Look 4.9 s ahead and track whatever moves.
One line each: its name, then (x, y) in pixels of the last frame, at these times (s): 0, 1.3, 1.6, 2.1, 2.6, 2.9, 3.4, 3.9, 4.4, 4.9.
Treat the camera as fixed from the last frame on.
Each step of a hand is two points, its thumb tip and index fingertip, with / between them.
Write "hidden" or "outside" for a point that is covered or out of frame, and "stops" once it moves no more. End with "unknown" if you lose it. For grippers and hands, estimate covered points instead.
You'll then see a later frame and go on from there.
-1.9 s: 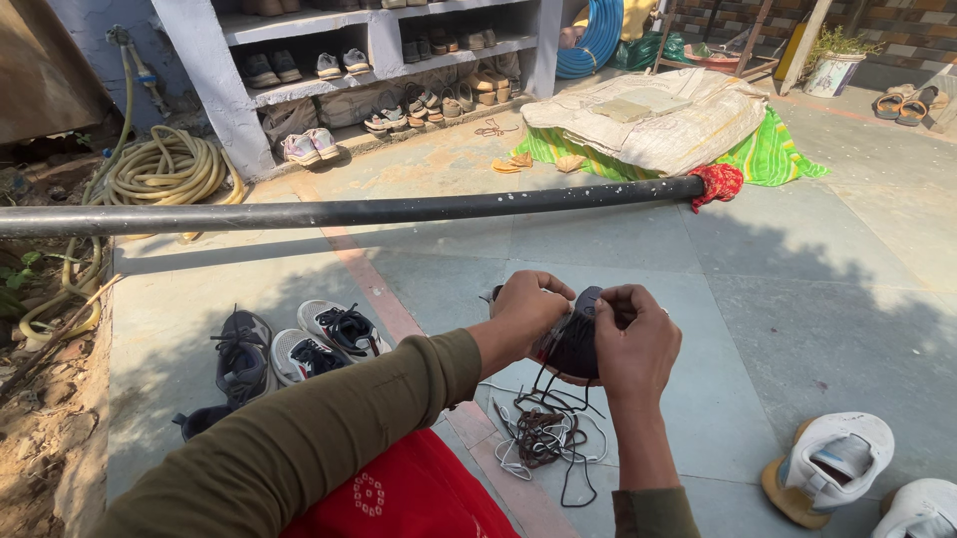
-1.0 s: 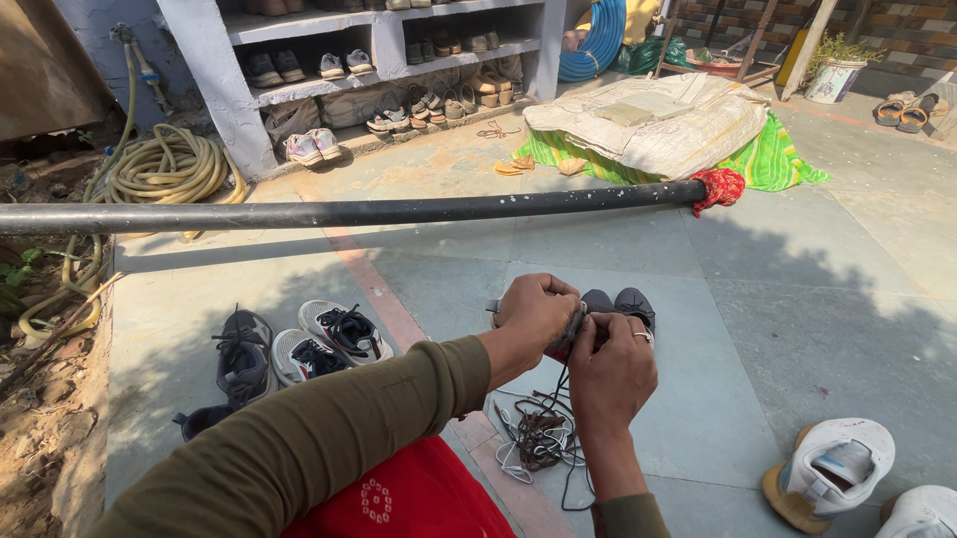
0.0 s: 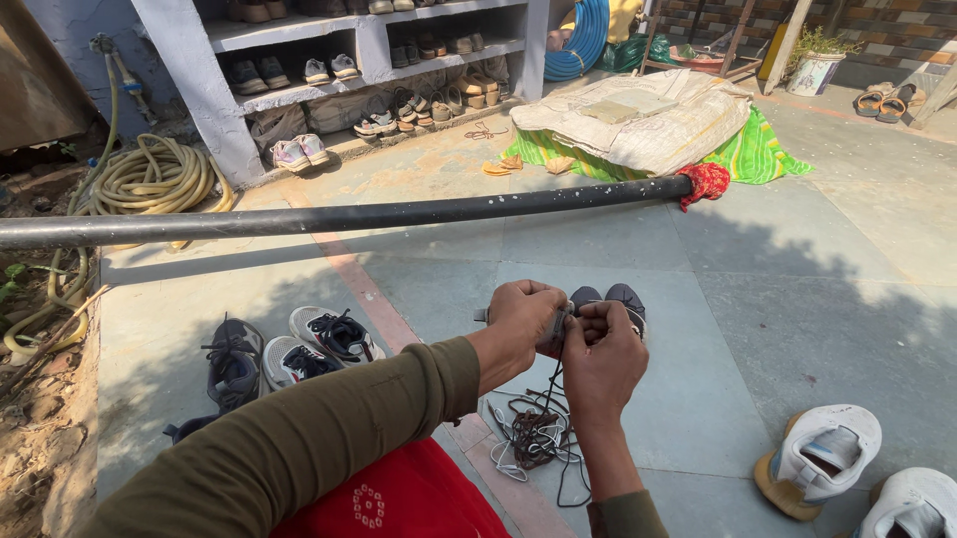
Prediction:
black and grey sneaker: (556, 329) (563, 322) (572, 332) (568, 338) (565, 349) (541, 354) (525, 361) (541, 360) (556, 362) (566, 384)
black shoelace: (559, 363) (570, 334) (580, 326) (585, 332) (590, 322) (565, 331) (605, 328) (557, 340) (579, 338) (582, 363)
left hand: (565, 297)/(561, 301) (573, 293)/(573, 294) (579, 304)/(578, 299) (575, 331)/(579, 301) (562, 334)/(580, 309) (547, 335)/(569, 304) (533, 339)/(556, 321) (545, 332)/(570, 314) (551, 334)/(570, 319) (533, 373)/(576, 334)
right hand: (571, 320)/(581, 319) (583, 312)/(593, 331) (585, 313)/(607, 323) (582, 331)/(587, 319) (657, 313)/(647, 321) (612, 317)/(625, 306) (692, 311)/(684, 321) (566, 338)/(574, 333) (628, 325)/(633, 331) (652, 312)/(653, 314)

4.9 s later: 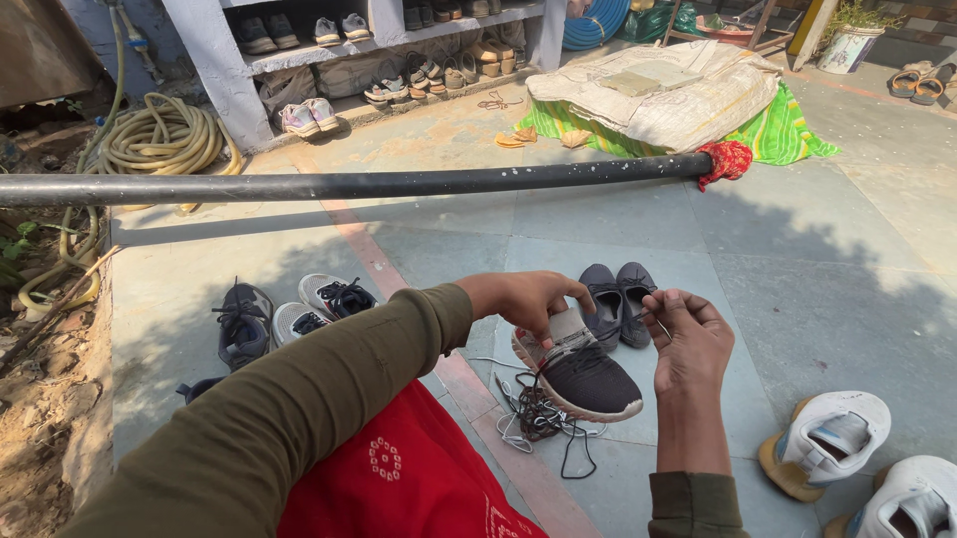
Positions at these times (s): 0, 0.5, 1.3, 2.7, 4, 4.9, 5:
black and grey sneaker: (577, 362) (576, 335) (555, 317) (585, 337) (574, 339) (581, 328) (572, 323)
black shoelace: (595, 341) (594, 307) (561, 324) (617, 312) (574, 335) stops
left hand: (545, 349)/(589, 312) (549, 320)/(575, 294) (592, 281)/(564, 299) (580, 315)/(574, 311) (566, 323)/(584, 295) (576, 300)/(582, 278) (571, 300)/(577, 282)
right hand: (670, 292)/(671, 294) (605, 299)/(601, 303) (571, 331)/(570, 315) (714, 289)/(710, 284) (594, 316)/(594, 309) (596, 307)/(596, 303) (591, 307)/(589, 298)

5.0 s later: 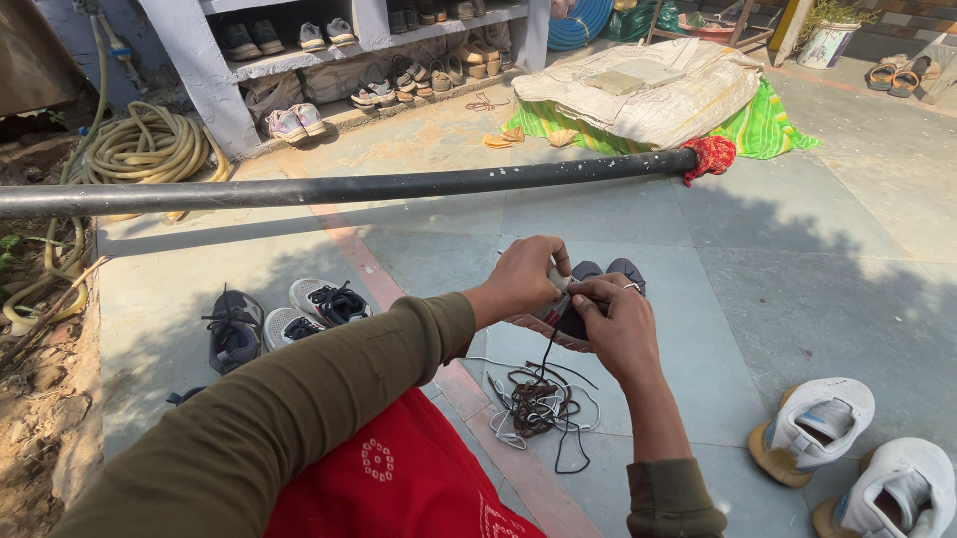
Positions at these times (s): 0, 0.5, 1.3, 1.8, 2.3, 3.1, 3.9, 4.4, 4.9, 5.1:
black and grey sneaker: (559, 315) (545, 316) (508, 275) (554, 282) (554, 302) (554, 286) (562, 294) (572, 302) (574, 306) (578, 307)
black shoelace: (559, 321) (568, 333) (604, 276) (556, 305) (559, 311) (589, 278) (602, 292) (569, 306) stops
left hand: (558, 293)/(563, 274) (558, 289)/(562, 277) (499, 248)/(507, 251) (532, 257)/(544, 248) (559, 272)/(561, 269) (536, 269)/(551, 253) (546, 278)/(557, 261) (559, 288)/(573, 264) (569, 294)/(579, 269) (572, 297)/(580, 273)
right hand: (577, 299)/(575, 290) (571, 313)/(570, 297) (760, 239)/(763, 241) (606, 284)/(606, 283) (576, 301)/(583, 314) (637, 271)/(625, 282) (688, 248)/(659, 243) (640, 262)/(601, 289) (605, 289)/(601, 285) (614, 289)/(604, 283)

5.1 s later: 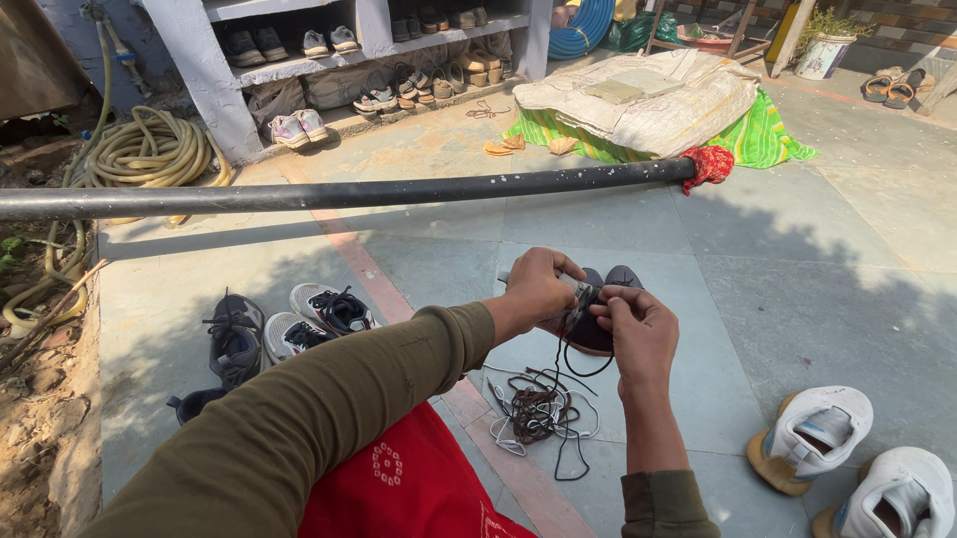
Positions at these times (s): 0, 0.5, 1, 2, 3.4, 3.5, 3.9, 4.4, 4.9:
black and grey sneaker: (579, 315) (577, 318) (576, 317) (583, 304) (588, 325) (591, 330) (598, 357) (570, 349) (648, 429)
black shoelace: (571, 321) (573, 321) (573, 321) (569, 342) (586, 334) (588, 327) (608, 330) (643, 338) (649, 410)
left hand: (573, 305)/(582, 281) (575, 307)/(584, 283) (577, 303)/(585, 279) (587, 301)/(595, 283) (591, 295)/(599, 278) (592, 297)/(599, 281) (590, 316)/(610, 306) (570, 308)/(580, 306) (656, 388)/(661, 385)
right hand: (615, 297)/(605, 291) (603, 295)/(602, 293) (600, 302)/(596, 297) (599, 306)/(600, 315) (607, 307)/(620, 301) (605, 309)/(617, 300) (674, 298)/(670, 304) (753, 311)/(753, 308) (669, 394)/(674, 400)

